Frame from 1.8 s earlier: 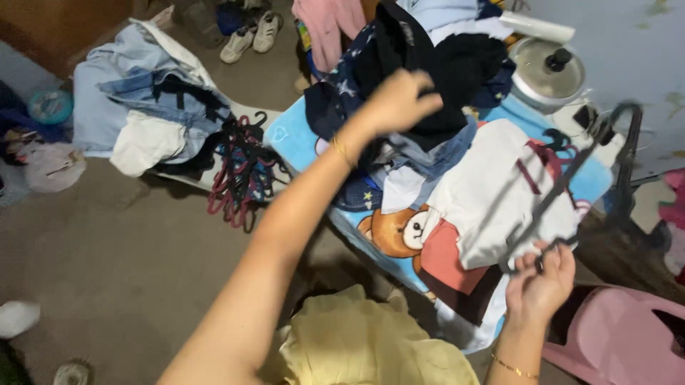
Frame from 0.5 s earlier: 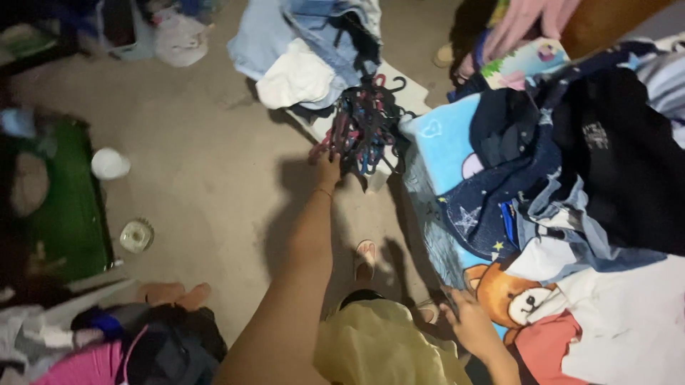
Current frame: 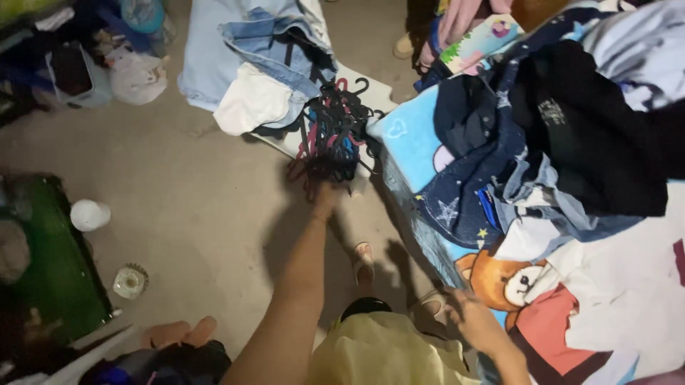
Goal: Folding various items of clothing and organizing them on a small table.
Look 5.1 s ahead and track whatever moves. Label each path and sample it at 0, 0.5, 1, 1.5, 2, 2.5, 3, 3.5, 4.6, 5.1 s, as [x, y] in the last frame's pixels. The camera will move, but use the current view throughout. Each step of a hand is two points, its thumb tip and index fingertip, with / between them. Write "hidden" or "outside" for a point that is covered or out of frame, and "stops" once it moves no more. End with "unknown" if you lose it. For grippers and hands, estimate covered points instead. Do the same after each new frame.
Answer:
white long-sleeved top: [626, 283] [626, 283] [630, 305] [557, 326] [546, 328] outside outside [579, 351] [563, 352] [567, 359]
maroon plastic hanger: outside outside outside outside [613, 316] outside outside outside outside outside
left hand: [344, 187]/[336, 183] [480, 346]/[481, 332] [549, 354]/[541, 343] [548, 332]/[541, 319] [571, 337]/[557, 308] outside outside [611, 299]/[598, 293] [612, 357]/[613, 330] outside/[637, 373]
right hand: [449, 309]/[450, 288] [550, 337]/[584, 321] [583, 361]/[596, 345] outside [630, 353]/[631, 344] outside outside outside outside/[658, 378] outside

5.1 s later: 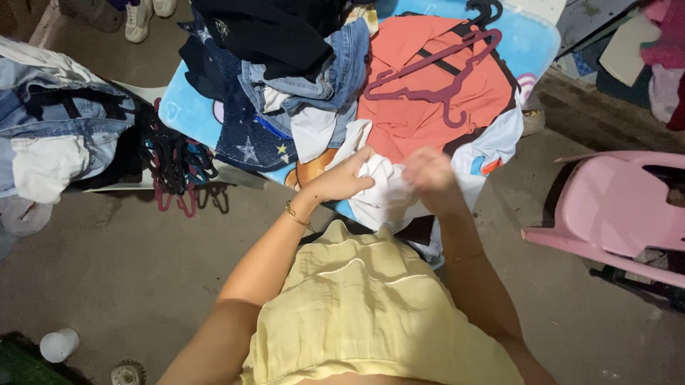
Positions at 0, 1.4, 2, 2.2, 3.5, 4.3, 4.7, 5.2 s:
white long-sleeved top: [380, 187] outside [308, 10] stops
maroon plastic hanger: [439, 75] [455, 82] [271, 65] [130, 184] [175, 163] stops
coral top: [433, 88] [433, 88] [433, 88] [433, 88] [433, 88] [405, 112] [420, 127] [405, 144]
dark brown top: hidden [426, 212] [426, 212] [426, 212] [426, 212] [426, 212] [413, 215] [398, 219]
pair of black hangers: [455, 45] [455, 45] [455, 45] [455, 45] [455, 45] [455, 45] [455, 45] [435, 112]
white jersey with blue collar: [487, 155] [487, 155] [487, 155] [487, 155] [487, 155] [487, 155] [487, 155] [457, 210]
left hand: [372, 181]/[377, 161] [367, 34]/[356, 11] [254, 147]/[239, 123] [155, 225]/[147, 217] [207, 180]/[206, 179] [371, 181]/[367, 172] [387, 179]/[385, 176] [357, 186]/[346, 167]
right hand: [413, 167]/[411, 170] [475, 112]/[481, 107] [348, 114]/[336, 89] [237, 146]/[209, 116] [274, 180]/[277, 167] [397, 178]/[404, 178] [388, 222]/[394, 222] [448, 137]/[463, 127]

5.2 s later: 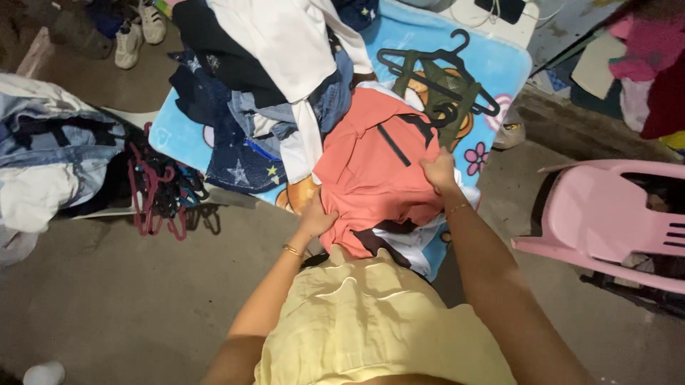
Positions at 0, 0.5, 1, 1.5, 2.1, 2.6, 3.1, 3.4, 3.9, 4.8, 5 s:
coral top: [375, 166] [371, 179] [385, 196] [373, 200] [369, 205] stops
dark brown top: [380, 237] [374, 243] [380, 249] [372, 245] [382, 142] [376, 158] [370, 151] [349, 146] [363, 149] [352, 128] [352, 128]
pair of black hangers: [412, 130] [409, 149] [417, 173] [405, 174] [423, 175] [413, 177] [413, 172] [424, 163] [363, 108] [211, 183] [213, 219]
white jersey with blue collar: [428, 230] [411, 245] [417, 254] [382, 128] [404, 118] [397, 124] [383, 107] stops
black plastic hanger: hidden hidden hidden [436, 153] [447, 152] [444, 146] [437, 133] stops
left hand: [335, 207]/[323, 188] [345, 153]/[338, 117] [346, 135]/[356, 124] [330, 150]/[333, 150] [344, 168]/[356, 159] [361, 153]/[357, 118] [349, 138]/[356, 131] [324, 137]/[327, 132] [349, 125]/[344, 110] [168, 187]/[173, 195] [170, 229]/[174, 234]
right hand: [421, 155]/[435, 145] [426, 169]/[431, 150] [453, 178]/[461, 163] [465, 169]/[470, 156] [476, 166]/[496, 155] [471, 172]/[489, 151] [476, 164]/[471, 155] [486, 158]/[481, 152] [434, 121]/[433, 106] [373, 129]/[372, 123] [244, 226]/[238, 221]

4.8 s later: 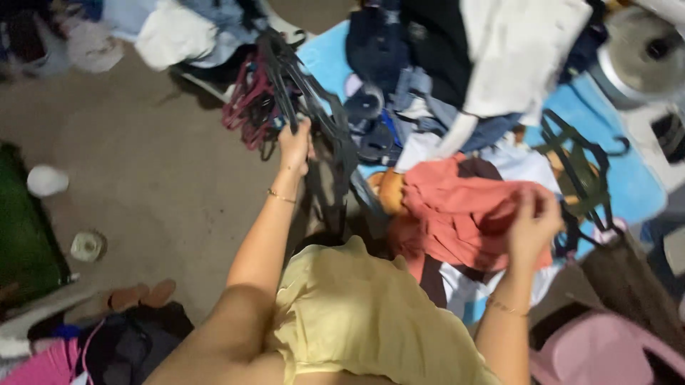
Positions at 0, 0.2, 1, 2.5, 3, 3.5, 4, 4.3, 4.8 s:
coral top: [471, 214] [471, 214] [471, 214] [471, 214] [435, 205] [421, 200] [444, 166] [471, 185] [496, 178]
dark brown top: [478, 169] [478, 169] [478, 169] [478, 169] [490, 231] [456, 214] [473, 229] [480, 250] [451, 258]
pair of black hangers: [316, 128] [285, 155] [215, 112] hidden hidden hidden hidden hidden hidden
white jersey with blue collar: [514, 171] [514, 171] [514, 171] [514, 171] [514, 171] [514, 171] [513, 223] [577, 229] outside
black plastic hanger: [573, 233] [573, 233] [573, 233] [573, 233] [573, 233] [573, 233] [589, 226] outside outside
left hand: [303, 118]/[303, 127] [268, 148]/[270, 154] [226, 141]/[228, 138] [331, 142]/[337, 141] [399, 220]/[414, 191] [408, 209]/[413, 194] [445, 173]/[450, 154] [477, 217]/[466, 199] [518, 199]/[502, 156]
right hand: [520, 194]/[523, 188] [347, 195]/[340, 186] [228, 144]/[229, 131] [391, 164]/[397, 154] [443, 230]/[467, 231] [489, 241]/[492, 234] [553, 270]/[553, 271] [664, 298]/[656, 299] outside

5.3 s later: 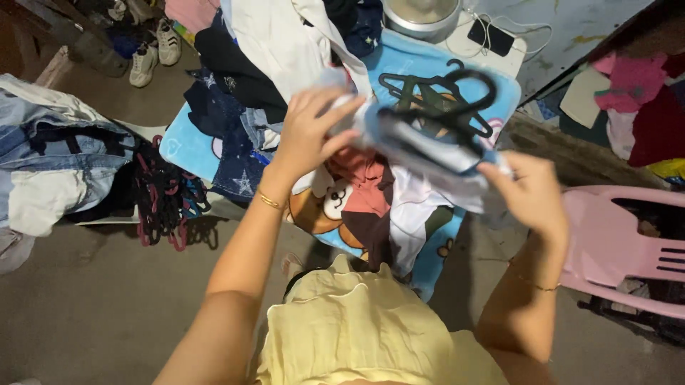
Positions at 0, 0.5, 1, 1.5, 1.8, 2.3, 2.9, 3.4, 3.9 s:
white jersey with blue collar: [423, 171] [398, 172] [400, 173] [398, 182] [388, 173] [403, 170] stops
black plastic hanger: [433, 123] [414, 171] [433, 147] [521, 120] [511, 106] [399, 72] [96, 204] [91, 203] [103, 186]
left hand: [354, 127]/[354, 94] [333, 147]/[340, 141] [352, 143]/[351, 140] [349, 150]/[330, 135] [406, 201]/[400, 153] [316, 137]/[347, 144] [78, 278]/[99, 269] [87, 247]/[104, 244] [102, 221]/[106, 227]
right hand: [483, 169]/[488, 173] [464, 156]/[452, 151] [534, 164]/[523, 154] [547, 178]/[544, 163] [543, 155]/[537, 143] [459, 112]/[461, 93] [157, 191]/[148, 174] [160, 230]/[156, 222] [197, 223]/[187, 213]

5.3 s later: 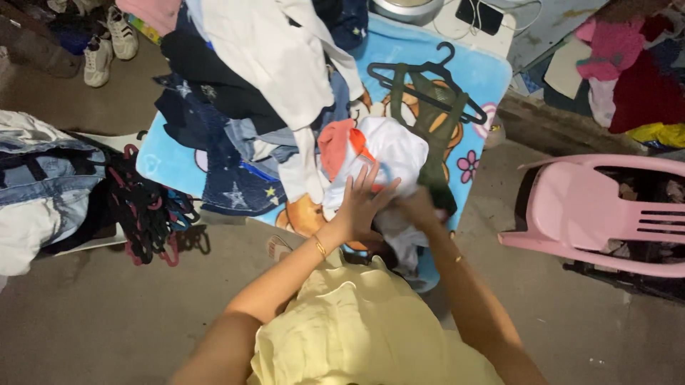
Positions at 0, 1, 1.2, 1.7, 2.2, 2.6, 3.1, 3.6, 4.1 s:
coral top: [335, 144] [368, 152] [368, 152] [368, 152] [467, 30] [429, 12] stops
dark brown top: [427, 224] [427, 224] [427, 224] [427, 224] [410, 39] [444, 53] stops
white jersey with blue collar: [380, 166] [374, 212] [375, 205] [380, 213] [449, 97] [441, 102] stops
olive green strappy top: [433, 128] [433, 128] [433, 159] [494, 89] [618, 99] [535, 134] [492, 158] [424, 158] [407, 181]
black plastic hanger: [428, 82] [428, 82] [414, 117] [538, 28] [502, 56] [470, 82] [457, 110] [365, 116] [377, 154]
left hand: [382, 241]/[394, 181] [392, 200]/[422, 177] [395, 199]/[424, 176] [385, 211]/[404, 173] [415, 110]/[405, 58] [458, 92]/[440, 81] [380, 76]/[388, 84] [365, 112]/[371, 119] [353, 146]/[357, 155]
right hand: [396, 197]/[396, 195] [427, 195]/[416, 182] [450, 144]/[464, 132] [534, 90]/[535, 87] outside [562, 119]/[554, 109] [537, 142]/[528, 135] [457, 152]/[455, 130] [416, 141]/[405, 137]

